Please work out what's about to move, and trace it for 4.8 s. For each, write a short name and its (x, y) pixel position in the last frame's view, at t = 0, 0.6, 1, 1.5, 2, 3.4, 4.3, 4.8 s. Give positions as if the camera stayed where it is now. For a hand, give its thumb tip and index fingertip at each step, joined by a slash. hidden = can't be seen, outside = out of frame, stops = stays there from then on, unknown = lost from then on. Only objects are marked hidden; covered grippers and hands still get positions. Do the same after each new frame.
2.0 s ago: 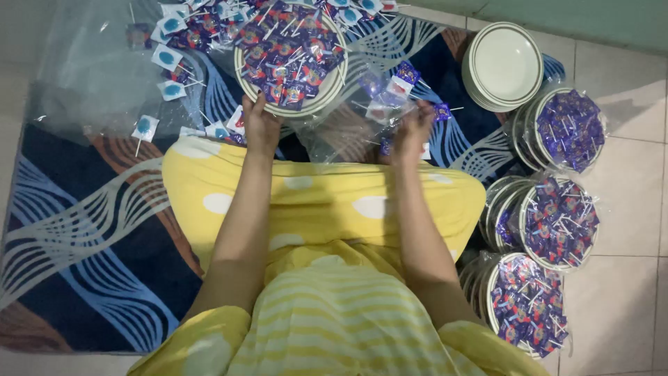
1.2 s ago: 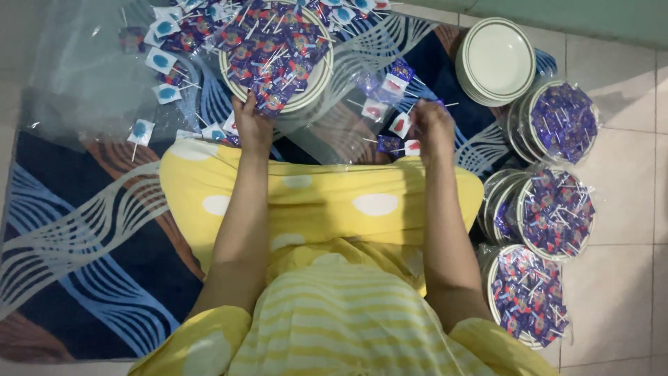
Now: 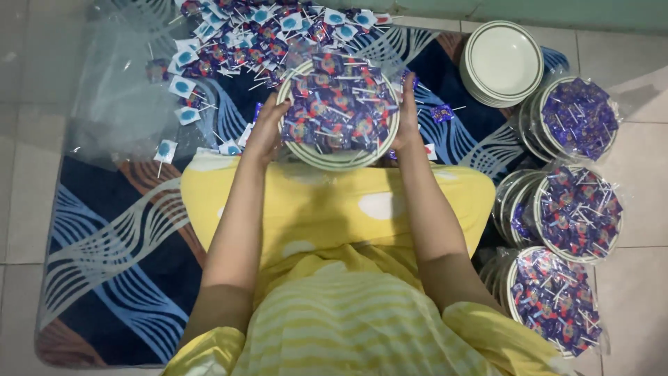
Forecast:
bagged plate full of lollipops: (338, 111) (360, 100) (394, 109) (503, 100) (590, 94) (589, 110) stops
cream plate with striped rim: (504, 60) (504, 60) (504, 60) (504, 60) (504, 60) (501, 48) (464, 56) (298, 105)
left hand: (289, 98)/(290, 95) (276, 116)/(287, 111) (300, 120)/(320, 114) (448, 88)/(452, 79) (553, 74)/(551, 71) (459, 58)/(455, 42) (431, 56)/(426, 37) (263, 106)/(258, 91)
right hand: (409, 73)/(362, 80) (423, 96)/(389, 97) (458, 124)/(428, 123) (574, 118)/(562, 110) (644, 108)/(657, 102) (512, 64)/(556, 50) (490, 75)/(521, 59) (338, 117)/(340, 104)

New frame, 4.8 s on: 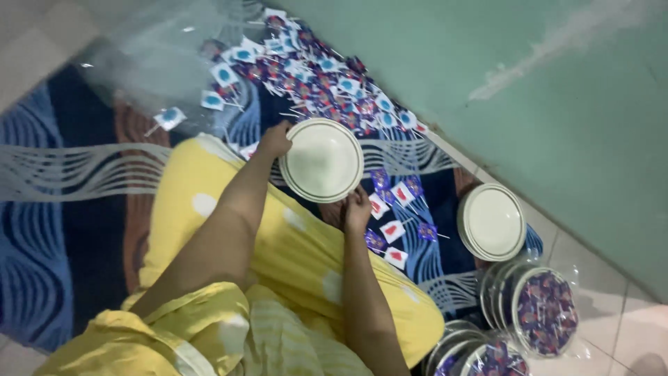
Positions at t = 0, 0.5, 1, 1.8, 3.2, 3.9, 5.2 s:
cream plate with striped rim: (320, 160) (318, 155) (326, 163) (328, 162) (354, 188) (349, 200) (398, 152)
clear plastic bag: hidden hidden (174, 67) (288, 113) (343, 109) (346, 117) (370, 183)
left hand: (290, 140)/(293, 126) (255, 109)/(254, 99) (213, 102)/(211, 104) (327, 169)/(335, 175) (318, 130)/(308, 134) (337, 159)/(330, 153) (346, 201)/(348, 166)
right hand: (348, 192)/(355, 181) (324, 166)/(332, 152) (341, 184)/(348, 173) (338, 159)/(339, 152) (380, 205)/(391, 204) (380, 217)/(384, 213) (379, 187)/(387, 184)

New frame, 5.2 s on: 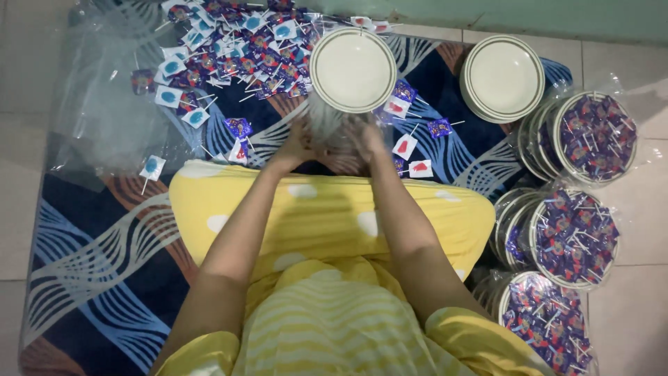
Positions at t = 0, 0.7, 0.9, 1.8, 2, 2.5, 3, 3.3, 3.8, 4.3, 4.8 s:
cream plate with striped rim: (353, 70) (351, 72) (351, 72) (350, 81) (350, 82) (348, 79) (350, 85) (341, 94) (341, 90) (351, 92) (338, 99)
clear plastic bag: (344, 117) (347, 127) (346, 124) (345, 120) (347, 115) (354, 115) (351, 114) (349, 121) (344, 120) (358, 121) (341, 121)
left hand: (329, 149)/(314, 114) (300, 139)/(304, 125) (324, 140)/(319, 140) (307, 112)/(305, 117) (323, 115)/(321, 108) (309, 110)/(311, 120) (319, 117)/(318, 115) (309, 95)/(316, 102) (301, 125)/(294, 112) (316, 133)/(324, 126) (298, 104)/(307, 104)
right hand: (356, 115)/(364, 107) (395, 141)/(399, 135) (387, 133)/(389, 127) (385, 117)/(383, 122) (380, 121)/(386, 116) (405, 122)/(405, 122) (384, 114)/(395, 128) (392, 112)/(387, 124) (386, 127)/(392, 119) (395, 105)/(387, 108) (388, 112)/(377, 116)

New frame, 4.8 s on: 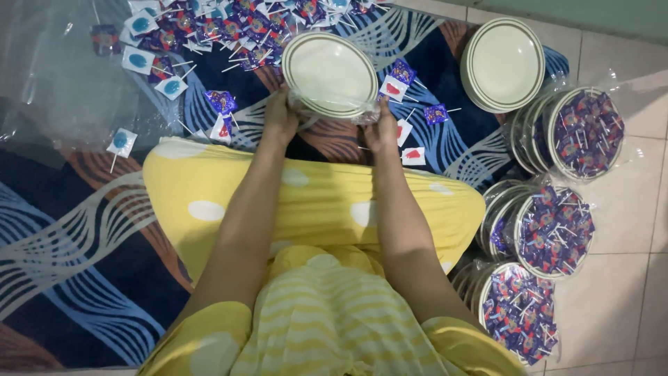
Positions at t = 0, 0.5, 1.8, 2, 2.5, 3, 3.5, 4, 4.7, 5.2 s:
cream plate with striped rim: (330, 75) (337, 68) (322, 77) (321, 79) (320, 92) stops
clear plastic bag: (332, 99) (336, 98) (323, 84) (323, 83) (323, 96) stops
purple and white wrapped lollipop: (402, 131) (402, 131) (402, 131) (402, 131) (396, 128) (366, 136) (347, 105) (323, 77) stops
purple wrapped lollipop: (383, 151) (383, 151) (383, 151) (383, 151) (383, 151) (383, 151) (383, 151) (383, 151) (348, 151) (331, 96)
left hand: (285, 77)/(295, 77) (292, 105)/(282, 92) (286, 83)/(275, 92) (296, 100)/(283, 103) (302, 110)/(294, 114) (303, 116)/(301, 115) (304, 121)/(304, 119) (299, 120)/(300, 117) stops
right hand: (382, 93)/(370, 96) (382, 112)/(387, 95) (351, 111)/(352, 102) (355, 105)/(356, 102) (392, 128)/(397, 118) (367, 133)/(375, 128) (320, 133)/(332, 115) (335, 143)/(335, 127) (346, 156)/(345, 146) (315, 133)/(321, 116)

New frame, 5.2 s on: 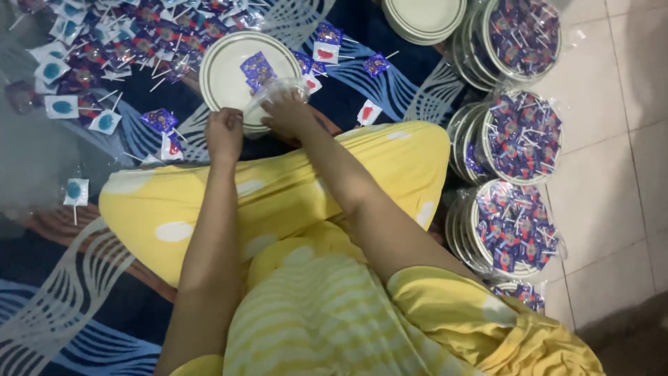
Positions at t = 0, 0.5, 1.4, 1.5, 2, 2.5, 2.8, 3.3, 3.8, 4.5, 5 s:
purple and white wrapped lollipop: (368, 113) (362, 121) (310, 104) (303, 115) (258, 92) (250, 86) (250, 86) (250, 86) hidden hidden hidden
purple and white wrapped lollipop: (326, 52) (326, 52) (326, 52) (326, 52) (326, 52) (326, 52) (319, 54) (326, 81) (251, 110) (217, 79) (217, 79)
right hand: (260, 122)/(262, 104) (353, 128)/(350, 107) (316, 112)/(308, 100) (304, 124)/(298, 115) (259, 133)/(253, 113) (257, 120)/(250, 106) (326, 70)/(312, 49) (331, 81)/(330, 81) (263, 123)/(251, 111) (274, 115)/(270, 104) (323, 99)/(317, 93)

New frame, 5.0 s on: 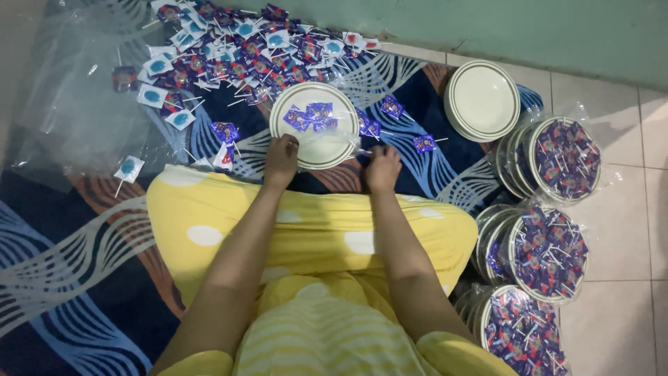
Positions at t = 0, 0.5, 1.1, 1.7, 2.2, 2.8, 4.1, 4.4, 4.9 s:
purple and white wrapped lollipop: (365, 154) (326, 165) (305, 151) (305, 151) (305, 151) hidden hidden hidden hidden
purple wrapped lollipop: (362, 120) (362, 120) (362, 120) (362, 144) (307, 146) (304, 98) stops
purple wrapped lollipop: (372, 128) (372, 128) (372, 128) (372, 128) (372, 128) (371, 139) (311, 128) (314, 121) (314, 121)
purple and white wrapped lollipop: (223, 157) (223, 157) (223, 157) (223, 157) (223, 157) (223, 157) (213, 160) (213, 159) (275, 153)
left hand: (295, 146)/(296, 143) (294, 144)/(296, 141) (291, 143)/(293, 140) (287, 140)/(289, 137) (291, 139)/(293, 137) (294, 141)/(292, 137) (245, 159)/(220, 137) (231, 156)/(223, 144) (274, 151)/(270, 138)
right hand: (374, 160)/(371, 153) (334, 167)/(335, 160) (330, 155)/(332, 149) (357, 154)/(360, 142) (316, 169)/(311, 160) (353, 152)/(350, 140) (296, 154)/(298, 145) (331, 159)/(329, 148) (432, 146)/(428, 143)

